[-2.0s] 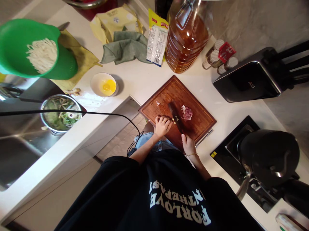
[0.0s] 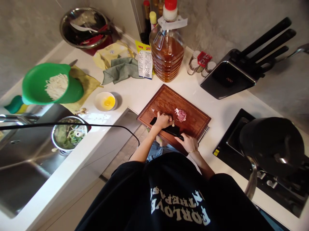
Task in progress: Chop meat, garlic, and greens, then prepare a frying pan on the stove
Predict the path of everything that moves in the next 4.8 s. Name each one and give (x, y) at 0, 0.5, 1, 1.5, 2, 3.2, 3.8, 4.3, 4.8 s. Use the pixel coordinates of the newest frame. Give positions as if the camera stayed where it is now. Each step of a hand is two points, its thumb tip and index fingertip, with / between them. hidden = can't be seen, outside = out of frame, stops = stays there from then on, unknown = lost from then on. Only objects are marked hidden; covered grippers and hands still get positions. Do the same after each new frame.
black cleaver: (170, 130) (171, 129) (176, 123) (190, 119) (190, 123) (170, 129) (186, 123) (180, 121) (162, 127)
knob of ginger: (83, 111) (83, 111) (83, 111) (83, 111) (83, 111) (76, 113) (123, 125) (159, 124) (155, 122)
left hand: (173, 122)/(170, 122) (161, 109)/(163, 107) (173, 124)/(171, 122) (166, 122)/(167, 120) (172, 124)/(172, 121) (75, 114)/(75, 112) (120, 130)/(120, 122) (160, 125)/(161, 123) (157, 126)/(155, 125)
right hand: (177, 137)/(182, 137) (179, 138)/(183, 139) (186, 133)/(183, 142) (194, 134)/(192, 137) (189, 135)/(193, 134) (148, 128)/(152, 124) (185, 138)/(193, 137) (184, 137)/(185, 139) (168, 142)/(171, 145)

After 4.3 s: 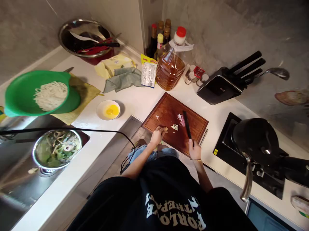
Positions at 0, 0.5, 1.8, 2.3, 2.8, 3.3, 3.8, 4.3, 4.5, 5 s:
black cleaver: (187, 126) (170, 132) (168, 132) (167, 131) (166, 129) (169, 131) (166, 132) (170, 135) (170, 138) (186, 141)
knob of ginger: (164, 130) (160, 129) (161, 130) (161, 130) (161, 130) (149, 111) (148, 106) stops
left hand: (165, 131)/(167, 129) (163, 132)/(161, 131) (163, 132)/(160, 132) (163, 131)/(159, 132) (164, 131)/(160, 132) (149, 111)/(146, 113) (158, 110)/(157, 109) (168, 130)/(168, 129) (168, 130)/(168, 129) (167, 128)/(167, 126)
right hand: (190, 140)/(189, 142) (175, 146)/(177, 150) (173, 145)/(176, 148) (173, 144)/(174, 148) (172, 143)/(175, 147) (173, 143)/(175, 147) (172, 145)/(176, 145) (173, 144)/(176, 144) (173, 146)/(176, 146) (188, 155)/(187, 159)

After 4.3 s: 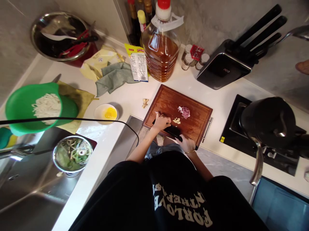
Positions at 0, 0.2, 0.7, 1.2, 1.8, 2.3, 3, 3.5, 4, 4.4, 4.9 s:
black cleaver: (172, 131) (172, 133) (190, 134) (181, 128) (176, 127) (176, 128) stops
right hand: (177, 138)/(180, 138) (177, 140)/(180, 139) (193, 148)/(193, 150) (185, 140)/(185, 146) (181, 138)/(181, 142) stops

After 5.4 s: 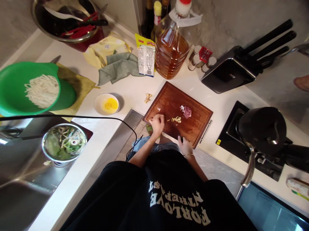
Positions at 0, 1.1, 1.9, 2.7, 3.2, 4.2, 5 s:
black cleaver: (176, 128) (183, 122) (181, 120) (178, 124) (184, 120) (182, 129) (184, 131)
left hand: (162, 116)/(164, 117) (172, 115)/(173, 116) (177, 120)/(176, 120) (172, 120)/(171, 119) (177, 119)/(178, 118) (178, 122)/(174, 122) (181, 121)/(179, 114)
right hand: (179, 137)/(181, 140) (188, 135)/(185, 140) (187, 132)/(186, 134) (183, 132)/(185, 136) (191, 129)/(187, 138) (183, 136)/(188, 135) (192, 141)/(195, 141)

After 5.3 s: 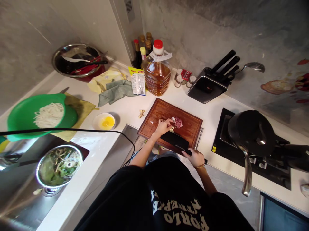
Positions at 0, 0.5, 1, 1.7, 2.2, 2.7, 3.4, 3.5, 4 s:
black cleaver: (177, 141) (182, 127) (191, 123) (190, 123) (189, 124) (189, 124) (189, 124) (189, 124) hidden
left hand: (171, 126)/(173, 122) (162, 123)/(162, 121) (161, 125)/(160, 121) (161, 127)/(160, 123) (148, 137)/(149, 133) (162, 160)/(162, 158) (187, 177)/(186, 176) (188, 177)/(188, 176) (187, 173)/(187, 171)
right hand: (184, 151)/(188, 150) (185, 140)/(188, 140) (188, 134)/(190, 133) (186, 135)/(190, 133) (177, 139)/(177, 140) (184, 184)/(184, 185) (207, 181)/(206, 177) (205, 173)/(204, 169) (200, 164)/(202, 160)

